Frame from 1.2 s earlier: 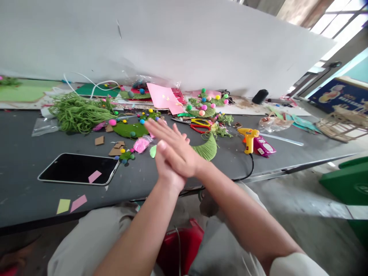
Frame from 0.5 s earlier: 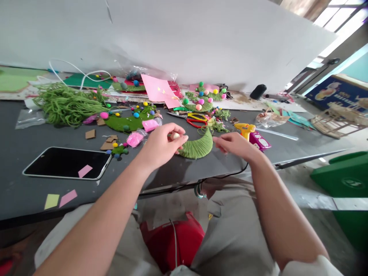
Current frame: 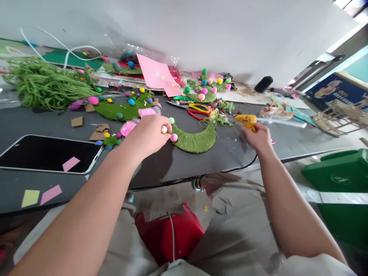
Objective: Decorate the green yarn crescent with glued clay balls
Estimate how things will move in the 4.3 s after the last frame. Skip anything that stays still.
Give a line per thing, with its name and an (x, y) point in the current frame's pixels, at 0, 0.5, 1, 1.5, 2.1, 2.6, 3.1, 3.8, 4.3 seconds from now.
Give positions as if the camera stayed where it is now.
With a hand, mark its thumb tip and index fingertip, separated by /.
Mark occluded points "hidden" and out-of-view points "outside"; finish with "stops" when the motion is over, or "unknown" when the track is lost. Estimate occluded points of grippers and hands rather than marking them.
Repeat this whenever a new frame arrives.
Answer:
yellow hot glue gun: (248, 121) (212, 132) (209, 132) (211, 132) (216, 133) (234, 131) (236, 132) (249, 125) (246, 127)
cream clay ball: (164, 130) (168, 127) (173, 126) (175, 127) (178, 127) (191, 135) stops
left hand: (170, 134)/(171, 136) (171, 134)/(177, 129) (175, 133)/(181, 126) (178, 133)/(181, 126) (177, 132)/(183, 126) (188, 136)/(193, 133) (189, 136)/(192, 137) (178, 144)/(179, 137) (172, 173)/(174, 176)
right hand: (242, 128)/(245, 129) (207, 135)/(211, 149) (203, 137)/(219, 151) (203, 139)/(222, 150) (208, 138)/(225, 152) (224, 136)/(234, 152) (226, 138)/(233, 153) (238, 127)/(242, 135) (245, 142)/(253, 147)

